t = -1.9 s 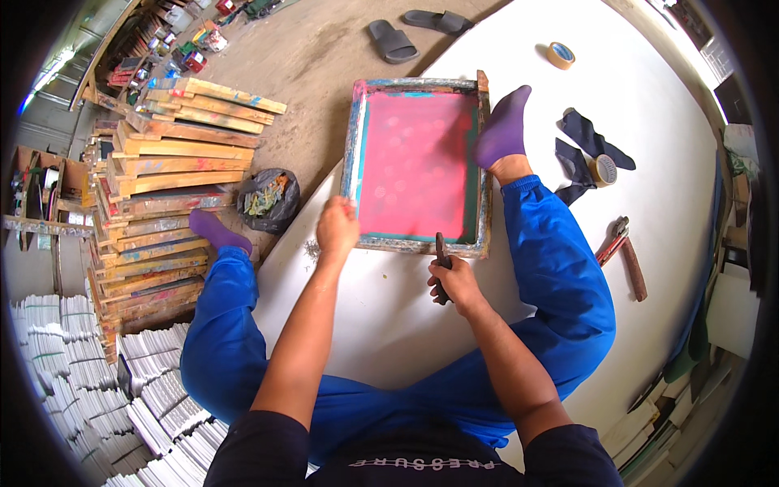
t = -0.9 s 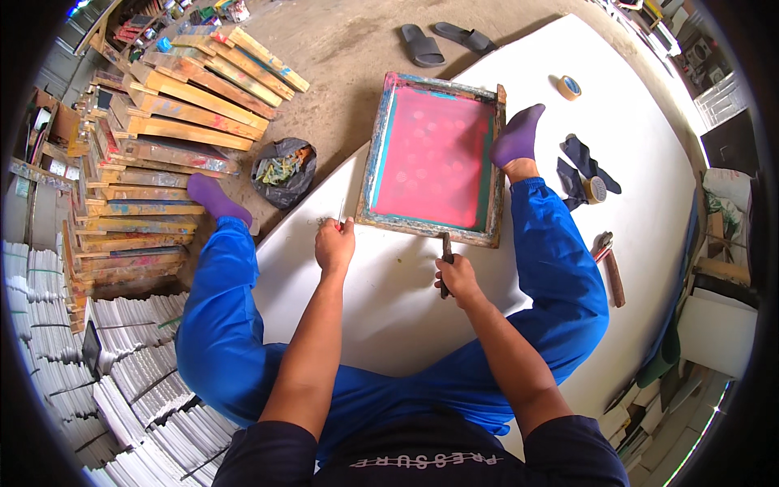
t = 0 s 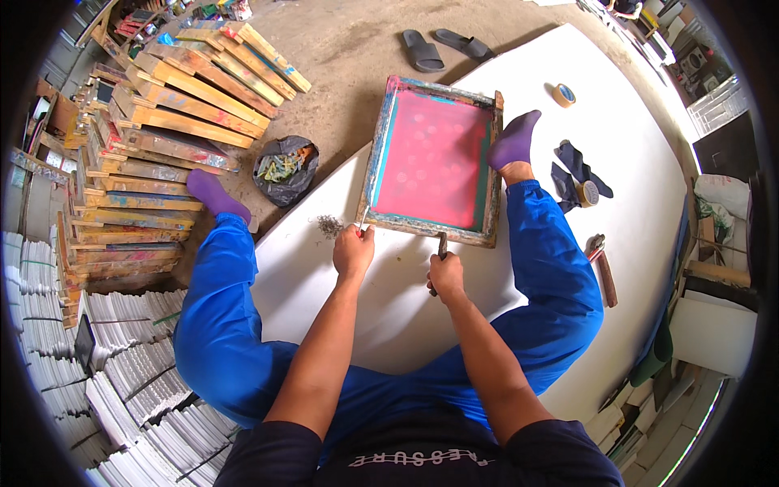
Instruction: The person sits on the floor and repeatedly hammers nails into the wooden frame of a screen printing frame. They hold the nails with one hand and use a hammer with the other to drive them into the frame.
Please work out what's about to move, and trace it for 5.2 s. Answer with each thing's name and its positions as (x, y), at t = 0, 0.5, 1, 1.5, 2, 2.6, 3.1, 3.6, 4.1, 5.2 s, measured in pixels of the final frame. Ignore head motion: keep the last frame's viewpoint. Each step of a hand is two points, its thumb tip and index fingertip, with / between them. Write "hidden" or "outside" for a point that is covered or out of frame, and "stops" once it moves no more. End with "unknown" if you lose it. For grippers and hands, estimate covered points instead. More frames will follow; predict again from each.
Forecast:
black pliers: (442, 252) (435, 250) (437, 249) (437, 245) (445, 245) (398, 264) (385, 262) (424, 261) (435, 253) (399, 266)
thin red-handled screwdriver: (362, 230) (367, 236) (372, 234) (377, 235) (382, 240) (365, 251) (348, 241) (312, 235) (325, 237) (371, 241)
left hand: (372, 228)/(362, 238) (378, 236)/(367, 244) (382, 234)/(372, 244) (387, 236)/(376, 248) (394, 240)/(385, 251) (386, 248)/(387, 253) (365, 238)/(365, 244) (328, 226)/(325, 234) (338, 229)/(336, 239) (390, 244)/(390, 250)
right hand: (436, 256)/(435, 264) (426, 252)/(426, 257) (432, 248)/(428, 254) (430, 248)/(434, 251) (442, 255)/(447, 255) (403, 278)/(409, 268) (382, 277)/(381, 272) (414, 260)/(417, 265) (430, 251)/(429, 256) (403, 275)/(410, 269)

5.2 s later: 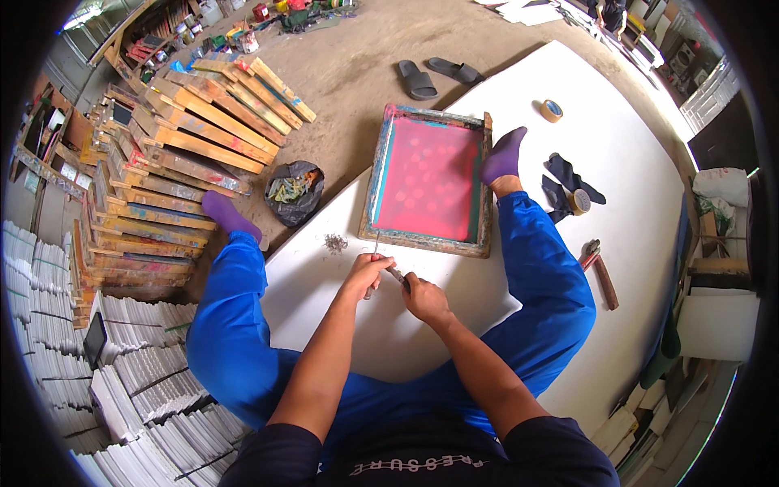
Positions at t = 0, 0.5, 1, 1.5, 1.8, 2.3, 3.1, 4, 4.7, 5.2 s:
black pliers: (402, 280) (417, 276) (440, 268) (450, 261) (447, 258) (446, 264) (412, 277) (428, 267) (432, 260) (440, 252)
thin red-handled screwdriver: (375, 257) (326, 248) (337, 251) (343, 250) (345, 249) (356, 249) (360, 252) (338, 252) (347, 250) (347, 253)
left hand: (392, 259)/(392, 265) (348, 245)/(341, 251) (354, 247)/(343, 249) (360, 246)/(351, 249) (360, 244)/(353, 248) (371, 243)/(365, 245) (373, 246)/(369, 253) (348, 244)/(344, 256) (356, 244)/(352, 253) (359, 246)/(356, 256)
right hand: (405, 288)/(412, 283) (412, 277)/(413, 279) (434, 264)/(434, 270) (441, 263)/(447, 270) (444, 266)/(448, 270) (440, 269)/(446, 271) (407, 279)/(406, 276) (421, 263)/(422, 271) (427, 264)/(427, 268) (441, 262)/(448, 263)

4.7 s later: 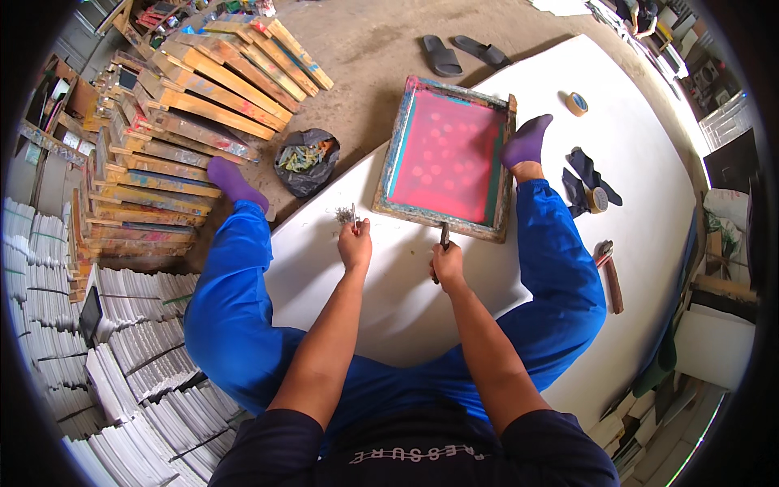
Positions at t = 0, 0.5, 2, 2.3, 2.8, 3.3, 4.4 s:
black pliers: (443, 242) (452, 235) (453, 235) (450, 235) (452, 235) (419, 251) (459, 247)
thin red-handled screwdriver: (355, 226) (356, 229) (382, 234) (380, 235) (383, 236) (387, 238) (356, 227)
left hand: (366, 220)/(360, 229) (368, 222)/(364, 232) (393, 230)/(388, 240) (393, 231)/(389, 241) (395, 233)/(391, 242) (406, 234)/(406, 242) (367, 221)/(359, 233)
right hand: (437, 246)/(437, 250) (453, 245)/(459, 247) (454, 246)/(463, 245) (448, 243)/(459, 249) (458, 244)/(465, 235) (423, 262)/(432, 256) (452, 242)/(454, 246)

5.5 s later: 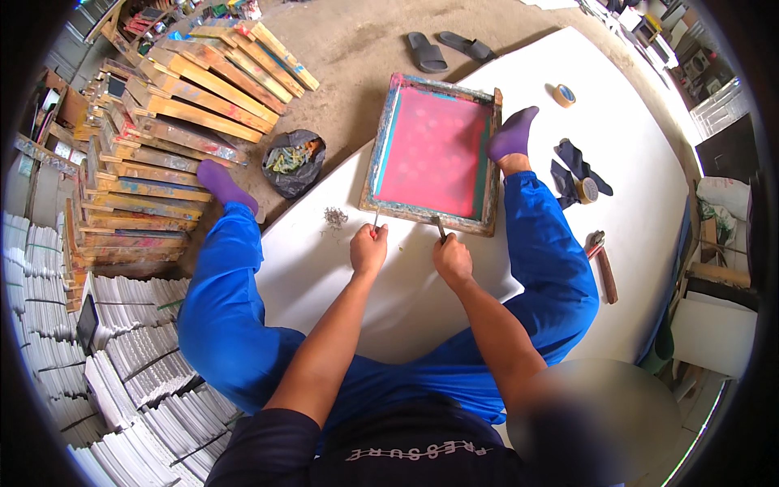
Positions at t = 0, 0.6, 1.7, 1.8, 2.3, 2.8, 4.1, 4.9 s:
black pliers: (442, 234) (421, 244) (458, 242) (459, 243) (446, 233) (410, 250) (436, 243) (433, 231)
thin red-handled screwdriver: (375, 229) (384, 231) (337, 232) (337, 233) (349, 226) (382, 233) (328, 225) (339, 224)
left hand: (386, 226)/(377, 238) (403, 227)/(403, 237) (348, 222)/(346, 236) (349, 221)/(346, 235) (360, 218)/(357, 231) (401, 230)/(399, 237) (346, 220)/(343, 229) (354, 219)/(349, 226)
right hand: (440, 240)/(448, 245) (427, 251)/(435, 245) (450, 234)/(453, 244) (450, 233)/(453, 243) (443, 240)/(449, 246) (411, 259)/(420, 258) (431, 232)/(429, 241) (431, 237)/(436, 246)

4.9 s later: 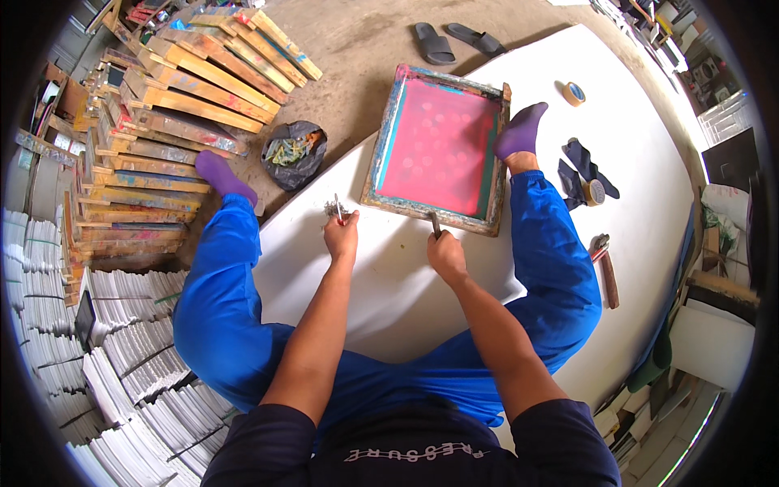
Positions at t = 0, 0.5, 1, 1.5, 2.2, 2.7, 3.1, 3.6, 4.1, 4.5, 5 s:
black pliers: (436, 228) (411, 243) (402, 257) (444, 240) (451, 234) (436, 227) (405, 244) (422, 246) (449, 236) (459, 233) (442, 227)
thin red-handled screwdriver: (340, 218) (379, 228) (363, 229) (323, 220) (330, 219) (341, 216) (375, 227) (326, 219) (331, 221) (339, 220) (343, 219)
left hand: (355, 213)/(350, 220) (397, 223)/(397, 231) (384, 229)/(384, 232) (345, 219)/(335, 219) (348, 215)/(344, 220) (358, 211)/(353, 215) (394, 228)/(395, 231) (348, 213)/(343, 221) (349, 212)/(344, 224) (354, 213)/(350, 223) (361, 212)/(356, 223)
right hand: (433, 234)/(438, 243) (412, 250)/(422, 254) (394, 262)/(397, 266) (435, 234)/(437, 239) (441, 231)/(447, 240) (435, 237)/(442, 241) (406, 255)/(414, 253) (414, 244)/(414, 248) (442, 231)/(443, 236) (448, 226)/(453, 235) (440, 232)/(448, 238)

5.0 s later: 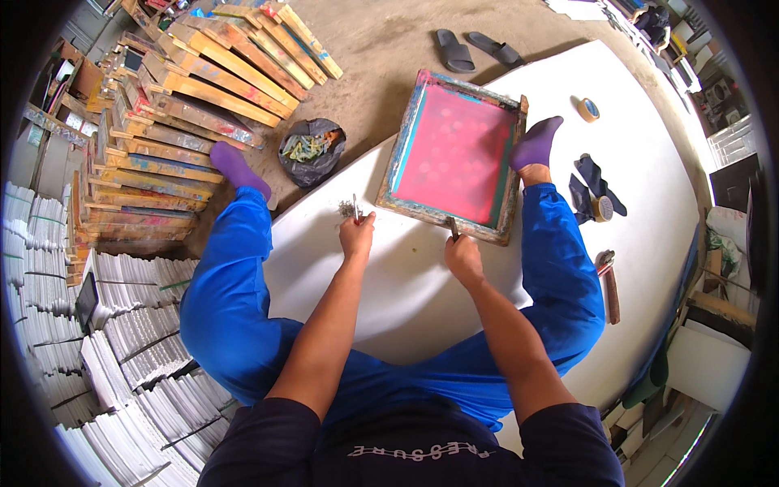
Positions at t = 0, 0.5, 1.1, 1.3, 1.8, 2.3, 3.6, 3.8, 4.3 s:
black pliers: (454, 233) (458, 237) (452, 234) (451, 238) (404, 257) (422, 248) (448, 233) (446, 234) (409, 246)
thin red-handled screwdriver: (357, 218) (374, 219) (379, 225) (385, 223) (370, 230) (346, 217) (366, 224) (374, 224) (376, 228)
left hand: (375, 213)/(369, 223) (392, 216)/(386, 227) (394, 220)/(390, 229) (403, 219)/(400, 227) (389, 229)/(389, 234) (359, 212)/(356, 225) (380, 218)/(374, 235) (391, 219)/(386, 231) (396, 226)/(396, 232)
right hand: (452, 237)/(459, 245) (450, 233)/(455, 245) (449, 235)/(455, 246) (444, 240)/(451, 247) (398, 267)/(396, 262) (417, 246)/(418, 252) (445, 241)/(449, 249) (443, 242)/(449, 247) (405, 259)/(414, 259)

